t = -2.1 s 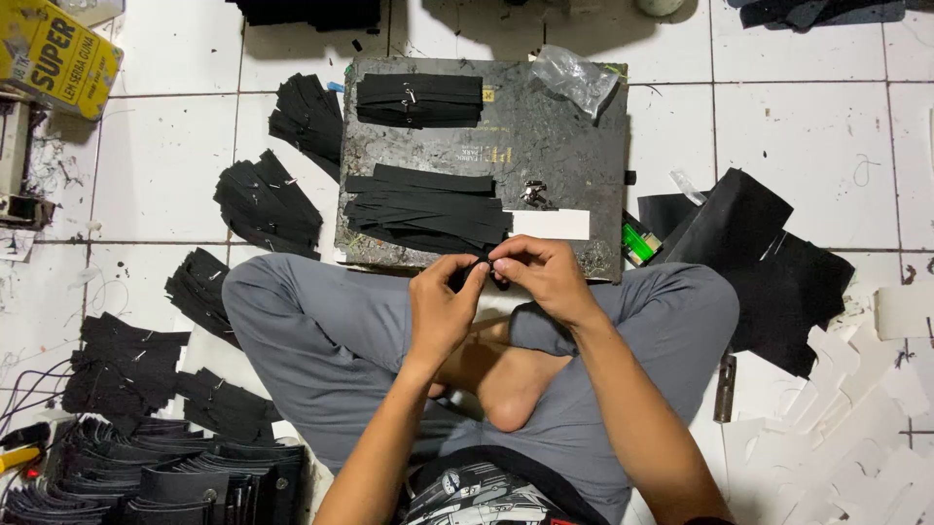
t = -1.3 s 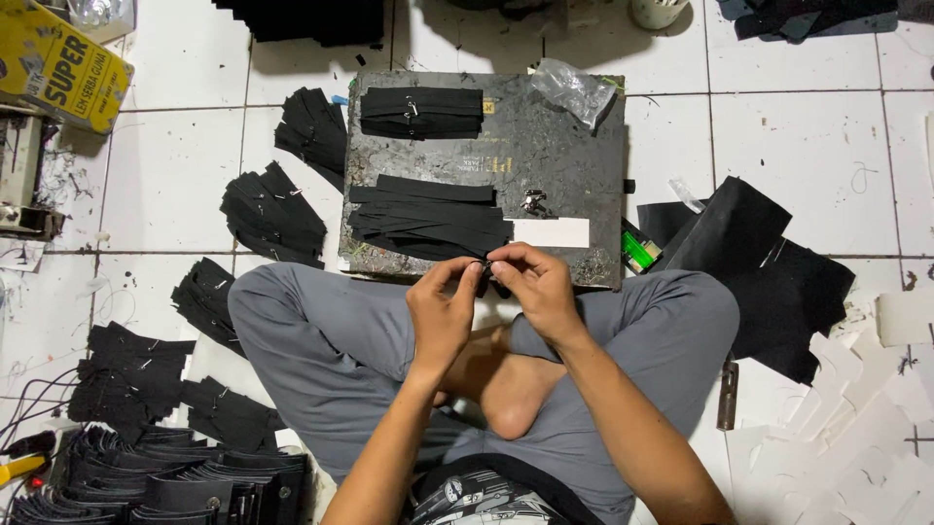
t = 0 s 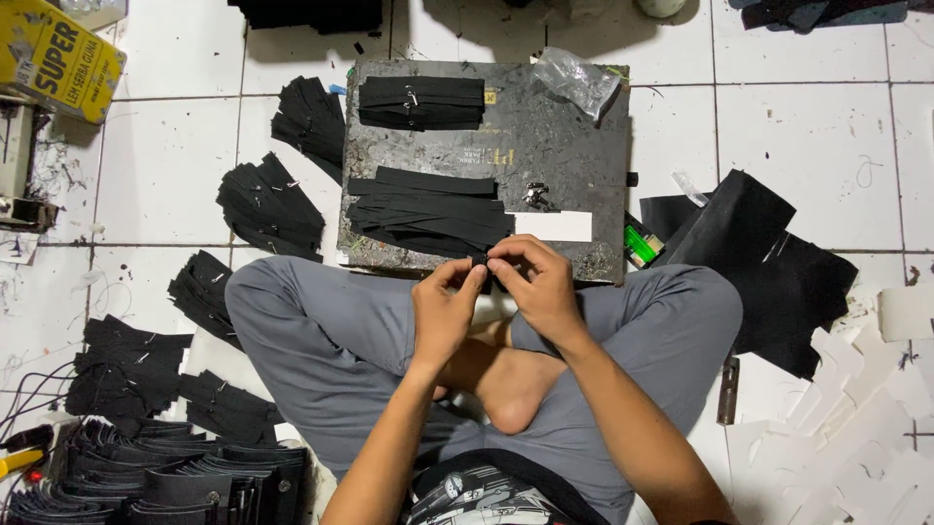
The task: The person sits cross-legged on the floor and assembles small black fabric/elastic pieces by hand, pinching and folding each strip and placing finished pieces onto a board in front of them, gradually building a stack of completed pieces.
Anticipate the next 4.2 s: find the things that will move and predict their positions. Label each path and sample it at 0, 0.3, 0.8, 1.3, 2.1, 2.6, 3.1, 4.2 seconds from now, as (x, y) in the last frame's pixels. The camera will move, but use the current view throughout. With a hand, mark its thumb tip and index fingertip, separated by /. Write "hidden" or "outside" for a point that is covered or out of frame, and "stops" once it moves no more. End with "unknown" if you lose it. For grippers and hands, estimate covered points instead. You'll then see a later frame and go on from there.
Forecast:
black zipper strip: (483, 270) (484, 272) (483, 273) (484, 269) (479, 272) (475, 259) (465, 255) (484, 281)
left hand: (481, 271)/(480, 267) (481, 270)/(485, 266) (485, 273)/(486, 270) (482, 271)/(483, 265) (472, 272)/(473, 265) (469, 254)/(470, 252) (468, 255)/(471, 255) (482, 272)/(485, 273)
right hand: (493, 261)/(491, 255) (488, 265)/(487, 252) (487, 271)/(486, 257) (489, 264)/(488, 249) (491, 268)/(483, 256) (484, 246)/(481, 242) (472, 251)/(472, 246) (491, 268)/(490, 267)

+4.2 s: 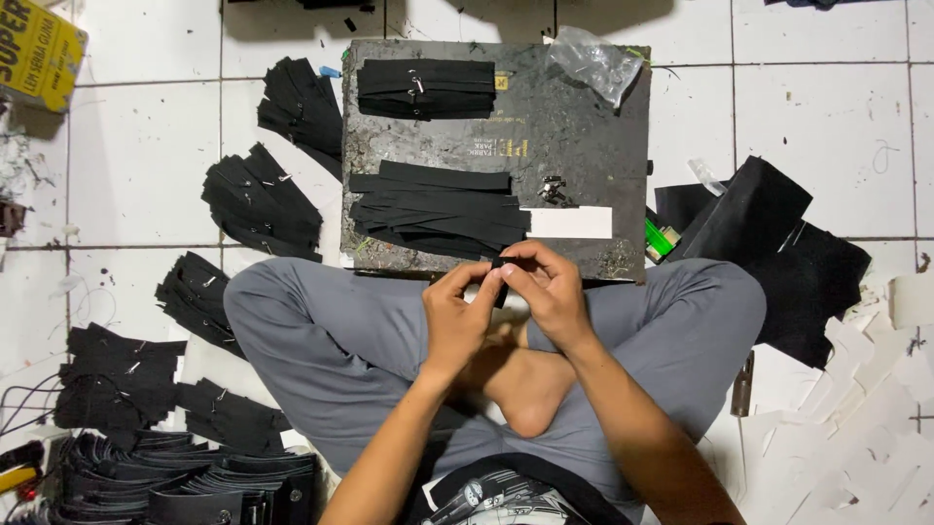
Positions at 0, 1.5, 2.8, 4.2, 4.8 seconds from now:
black zipper strip: (499, 280) (487, 275) (479, 277) (457, 272) (425, 74)
left hand: (498, 272)/(501, 273) (476, 264)/(472, 259) (461, 269)/(461, 277) (409, 266)/(414, 280) (366, 96)/(346, 81)
right hand: (506, 267)/(504, 264) (494, 276)/(491, 263) (497, 289)/(485, 268) (495, 278)/(490, 257) (500, 98)/(515, 58)

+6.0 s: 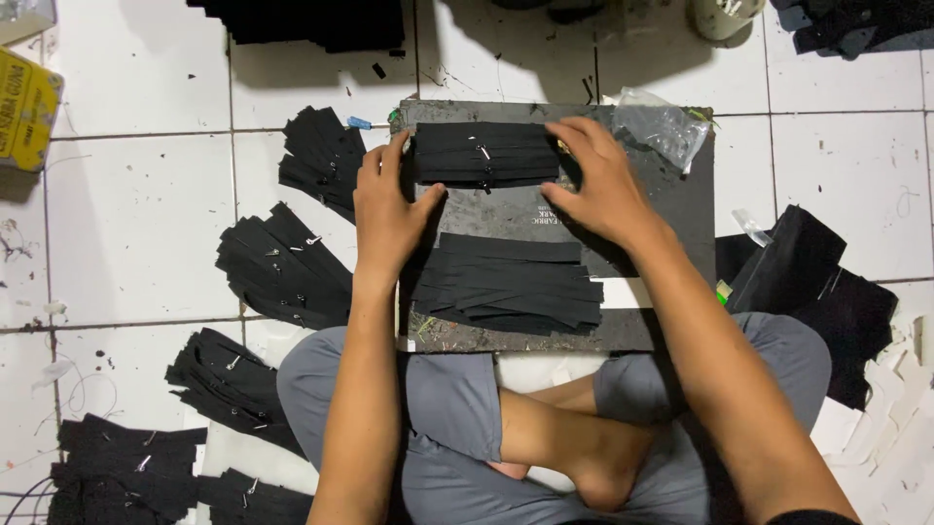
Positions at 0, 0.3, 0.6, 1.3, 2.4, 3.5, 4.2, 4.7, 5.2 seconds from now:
black zipper strip: hidden hidden (519, 312) (579, 360) (616, 379) (593, 367) (593, 364) (583, 354) (574, 355)
left hand: (439, 187)/(405, 131) (419, 206)/(406, 179) (466, 314)/(476, 302) (541, 326)/(546, 318) (590, 341)/(600, 344) (577, 334)/(577, 327) (580, 324)/(576, 321) (575, 322)/(570, 316) (572, 323)/(569, 317)
right hand: (546, 189)/(548, 127) (590, 258)/(588, 239) (568, 322)/(568, 303) (605, 382)/(607, 385) (693, 336)/(626, 324) (596, 334)/(596, 330) (597, 325)/(597, 322) (597, 317)/(595, 313) (607, 266)/(613, 265)

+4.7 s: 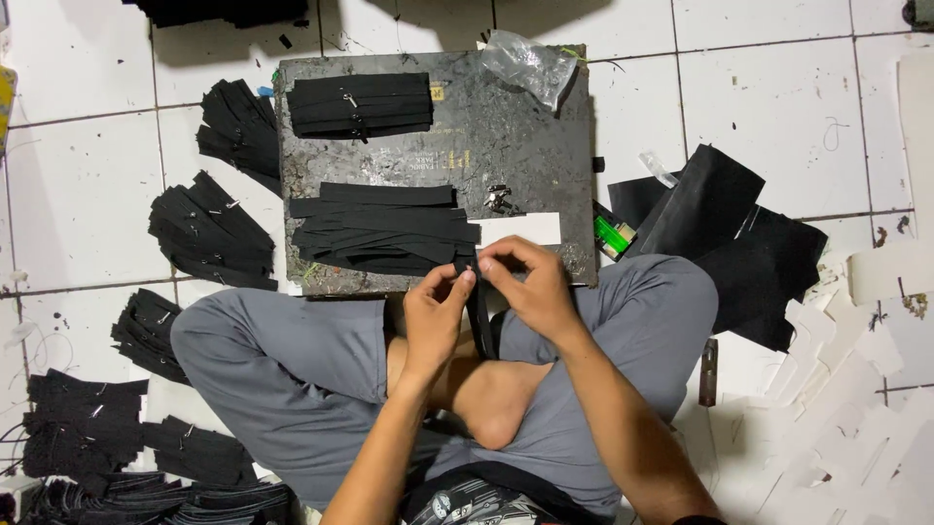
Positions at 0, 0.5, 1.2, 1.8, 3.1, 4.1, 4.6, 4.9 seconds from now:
small metal zipper slider: hidden hidden (501, 257) (476, 278) (473, 275) (466, 281) (464, 284) hidden
left hand: (474, 274)/(471, 268) (468, 274)/(467, 268) (459, 290)/(460, 282) (468, 291)/(463, 290) (470, 288)/(468, 291) (460, 288)/(460, 290) (460, 288)/(460, 291) (470, 293)/(469, 286)
right hand: (482, 264)/(481, 260) (506, 216)/(509, 215) (512, 252)/(503, 246) (487, 283)/(484, 270) (480, 281)/(476, 268) (477, 277)/(470, 274) (475, 284)/(468, 282) (478, 280)/(475, 271)

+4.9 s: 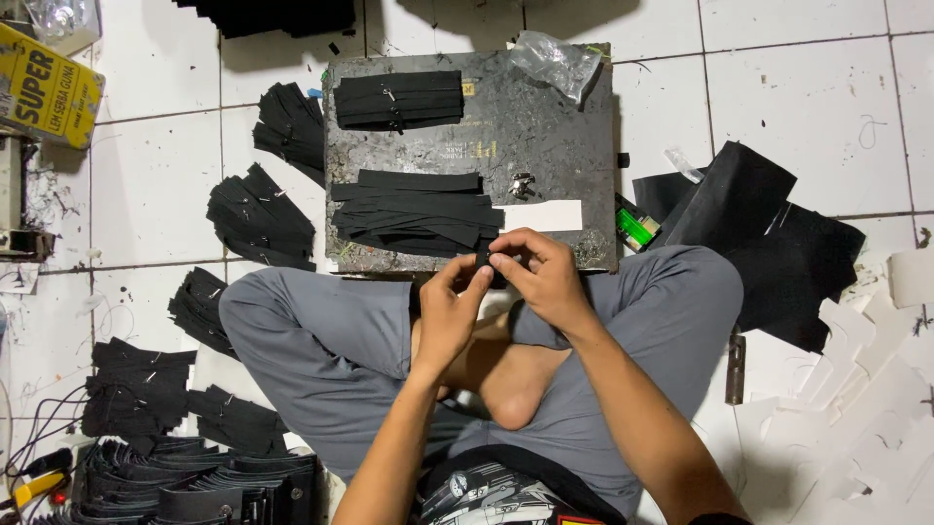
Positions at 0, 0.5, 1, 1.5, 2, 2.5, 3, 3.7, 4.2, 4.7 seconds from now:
black zipper strip: (486, 267) (490, 273) (487, 275) (487, 274) (486, 275) (488, 275) (488, 271) (471, 268) stops
left hand: (489, 271)/(488, 266) (493, 268)/(494, 265) (489, 272)/(493, 273) (491, 272)/(492, 267) (488, 269)/(491, 266) (486, 271)/(489, 266) (483, 265)/(482, 263) (446, 253)/(446, 250) (443, 255)/(443, 255) (439, 254)/(439, 254)
right hand: (497, 260)/(494, 251) (490, 262)/(488, 252) (490, 269)/(489, 260) (489, 262)/(487, 253) (486, 263)/(486, 259) (490, 262)/(487, 260) (491, 267)/(490, 274) (486, 274)/(483, 273) stops

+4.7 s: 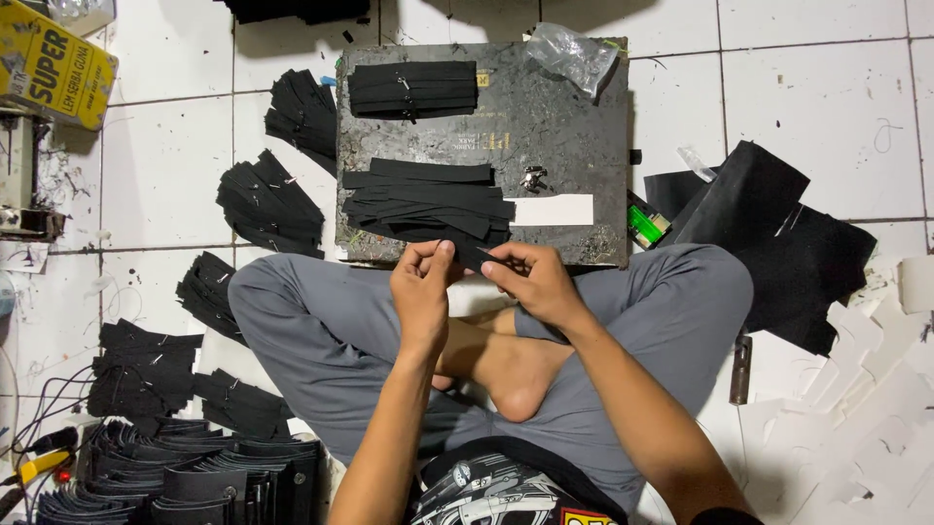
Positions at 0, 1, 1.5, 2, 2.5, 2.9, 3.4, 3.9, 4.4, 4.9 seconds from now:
black zipper strip: (474, 258) (469, 261) (453, 251) (416, 139) (410, 82) hidden hidden hidden hidden hidden
left hand: (446, 246)/(446, 246) (448, 252)/(453, 260) (411, 246)/(411, 254) (361, 147)/(350, 148) (354, 100)/(343, 63) (376, 109)/(362, 56) (403, 139)/(396, 76) (398, 137)/(395, 78) (383, 134)/(375, 63) (330, 154)/(319, 120)
right hand: (487, 269)/(484, 266) (490, 274)/(485, 271) (519, 252)/(512, 237) (486, 135)/(487, 116) (474, 93)/(471, 56) (456, 125)/(446, 51) (464, 135)/(443, 72) (462, 131)/(444, 87) (465, 132)/(447, 73) (486, 199)/(480, 175)

